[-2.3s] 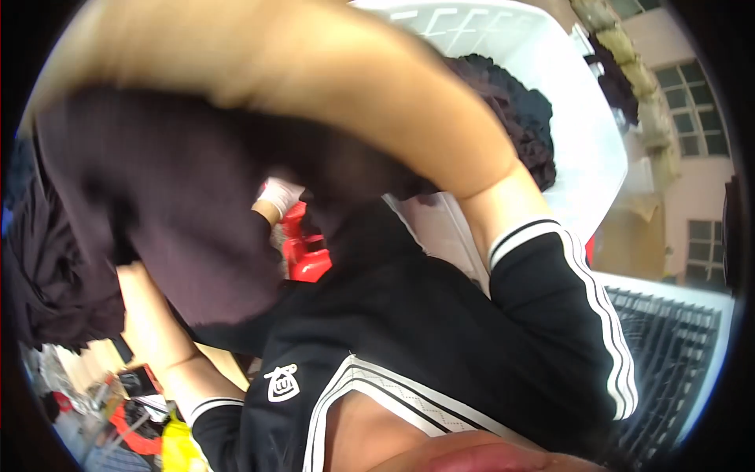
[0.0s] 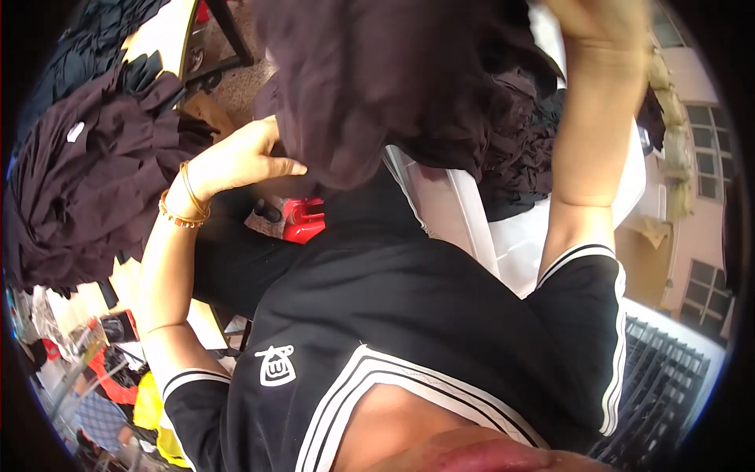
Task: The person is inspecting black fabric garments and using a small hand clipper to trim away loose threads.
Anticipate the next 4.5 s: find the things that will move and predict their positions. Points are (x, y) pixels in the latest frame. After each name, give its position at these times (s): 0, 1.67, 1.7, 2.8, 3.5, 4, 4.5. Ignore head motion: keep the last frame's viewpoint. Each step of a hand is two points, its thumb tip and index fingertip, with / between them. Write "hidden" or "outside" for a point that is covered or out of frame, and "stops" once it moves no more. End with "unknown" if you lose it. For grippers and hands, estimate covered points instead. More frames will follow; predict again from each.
small thread clipper: hidden (332, 71) (337, 55) (312, 43) (305, 65) (308, 70) (335, 45)
dark fabric garment: (377, 88) (375, 120) (381, 118) (333, 108) (330, 113) (333, 120) (346, 114)
left hand: (288, 157)/(296, 140) (320, 87)/(297, 87) (322, 86)/(302, 86) (273, 82)/(281, 71) (270, 78)/(286, 77) (280, 80)/(291, 74) (304, 82)/(303, 65)
right hand: outside (347, 99)/(342, 99) (339, 69)/(336, 73) (315, 58)/(297, 34) (314, 74)/(294, 56) (316, 78)/(298, 65) (320, 60)/(319, 56)

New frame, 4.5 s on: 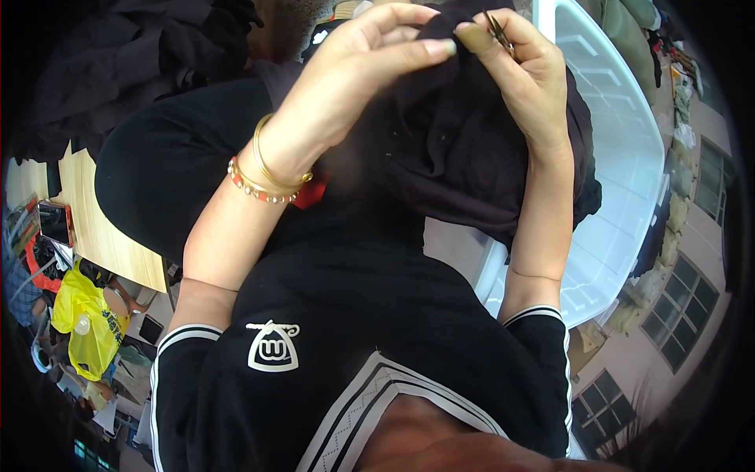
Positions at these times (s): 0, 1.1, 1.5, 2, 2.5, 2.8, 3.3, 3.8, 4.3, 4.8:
small thread clipper: (500, 37) (461, 40) (461, 45) (460, 48) (462, 42) (483, 20) (424, 97) (404, 170) (402, 112) (396, 120)
dark fabric garment: (454, 124) (454, 120) (450, 124) (452, 128) (452, 124) (446, 117) (426, 139) (435, 82) (436, 96) (444, 85)
left hand: (440, 53)/(448, 27) (414, 44)/(428, 34) (416, 52)/(428, 37) (413, 48)/(425, 42) (414, 48)/(428, 38) (384, 65)/(394, 52) (338, 92)/(347, 87) (305, 85)/(324, 71) (326, 88)/(351, 71) (334, 91)/(339, 81)
right hand: (469, 36)/(467, 29) (455, 60)/(451, 20) (460, 64)/(451, 30) (459, 65)/(449, 35) (461, 60)/(453, 28) (476, 36)/(477, 1) (429, 113)/(410, 77) (411, 182)/(389, 147) (404, 126)/(394, 94) (403, 132)/(398, 106)

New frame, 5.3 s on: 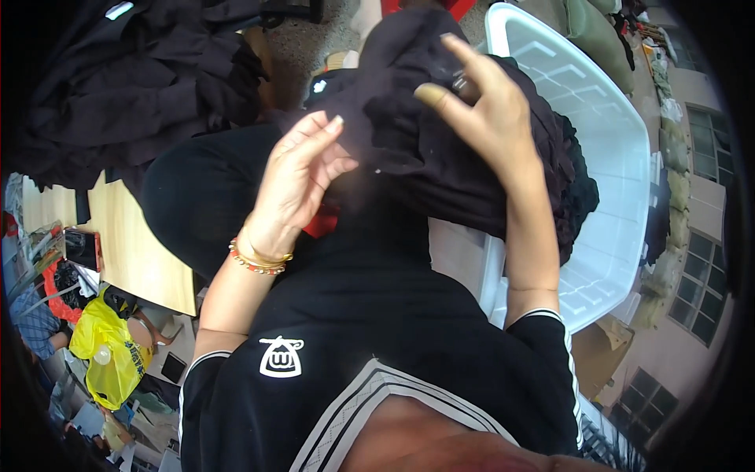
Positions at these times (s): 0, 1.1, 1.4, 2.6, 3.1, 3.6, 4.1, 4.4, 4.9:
small thread clipper: (462, 83) (562, 102) (583, 109) (411, 84) (392, 84) (387, 85) (406, 79) (485, 49) (439, 76)
dark fabric garment: (419, 124) (113, 42) (126, 73) (166, 111) stops
dark fabric garment: hidden (451, 134) (451, 134) (377, 108) (373, 111) (369, 120) (383, 125) (412, 106) (404, 111)
right hand: (428, 95)/(452, 42) (654, 88)/(631, 66) (565, 94)/(552, 92) (394, 96)/(386, 67) (385, 102)/(380, 66) (385, 101)/(380, 69) (386, 93)/(382, 79) (464, 51)/(457, 50) (411, 93)/(410, 58)

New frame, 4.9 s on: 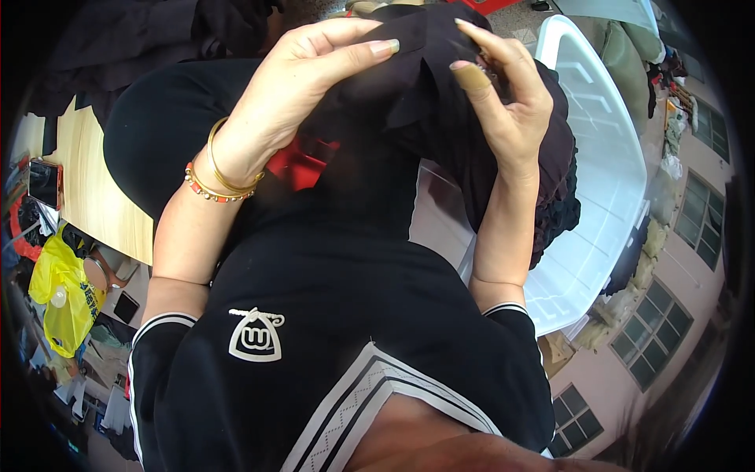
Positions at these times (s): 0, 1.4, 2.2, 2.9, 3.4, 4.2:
small thread clipper: (488, 64) (528, 59) (438, 67) (471, 66) (522, 102) (615, 204)
dark fabric garment: (436, 88) (443, 86) (426, 106) (421, 81) (447, 83) hidden
left hand: (381, 52)/(401, 35) (392, 69)/(400, 60) (383, 62)/(399, 45) (371, 63)/(377, 48) (403, 88)/(402, 19) unknown
right hand: (450, 70)/(462, 32) (497, 47)/(496, 42) (428, 84)/(431, 45) (436, 68)/(473, 37) (487, 65)/(487, 45) (608, 168)/(637, 131)

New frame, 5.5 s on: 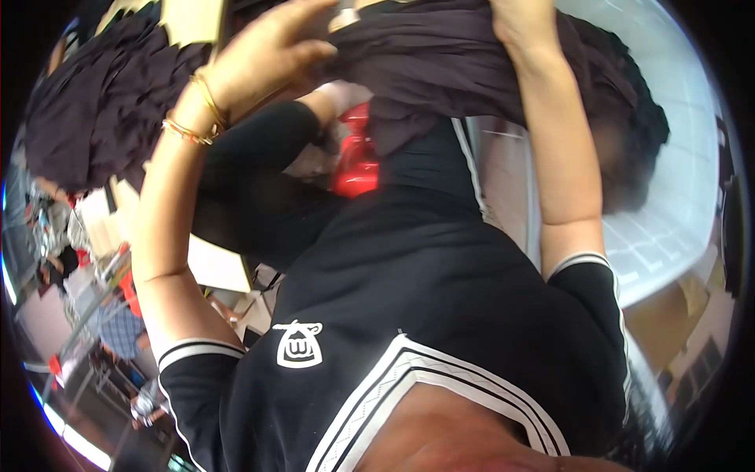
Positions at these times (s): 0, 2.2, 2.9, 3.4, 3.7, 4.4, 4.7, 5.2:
small thread clipper: hidden (564, 167) (513, 52) (366, 32) (343, 47) (331, 82) stops
dark fabric garment: (442, 65) (460, 124) (432, 122) (390, 133) (382, 136) (396, 140) stops
left hand: (327, 46)/(341, 4) (441, 8)/(418, 13) outside (287, 104)/(298, 80) (282, 102)/(300, 82) (293, 113)/(313, 91) stops
right hand: outside (524, 161)/(546, 158) (456, 58)/(447, 23) (352, 55)/(354, 60) (335, 72)/(318, 35) (343, 96)/(306, 76) (345, 94)/(311, 75) (348, 97)/(310, 81)

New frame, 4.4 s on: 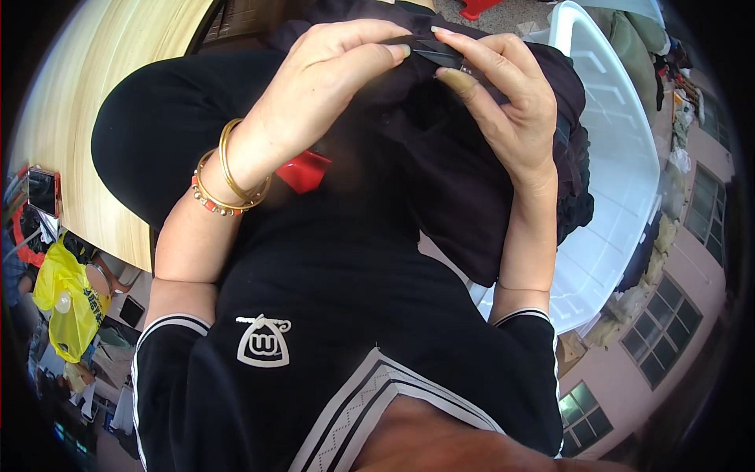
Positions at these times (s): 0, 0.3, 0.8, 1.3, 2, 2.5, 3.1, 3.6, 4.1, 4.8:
small thread clipper: (453, 59) (456, 58) (450, 61) (475, 63) (456, 81) (445, 92) (473, 78) (469, 74) (444, 89) (459, 73)
dark fabric garment: (454, 147) (454, 148) (451, 149) (448, 151) (451, 157) (452, 165) (455, 160) (452, 160) (452, 155) (451, 149)
left hand: (394, 56)/(418, 49) (390, 53)/(415, 49) (391, 57)/(415, 50) (406, 58)/(432, 48) (399, 55)/(411, 44) (382, 45)/(390, 40) (412, 64)/(422, 42) (413, 77)/(412, 72) unknown
right hand: (443, 77)/(441, 34) (447, 77)/(445, 37) (447, 81)/(439, 41) (450, 75)/(451, 35) (516, 39)/(507, 37) (420, 107)/(417, 94) (464, 96)/(459, 96) (444, 79)/(437, 66) (443, 104)/(436, 78) (453, 90)/(449, 61)

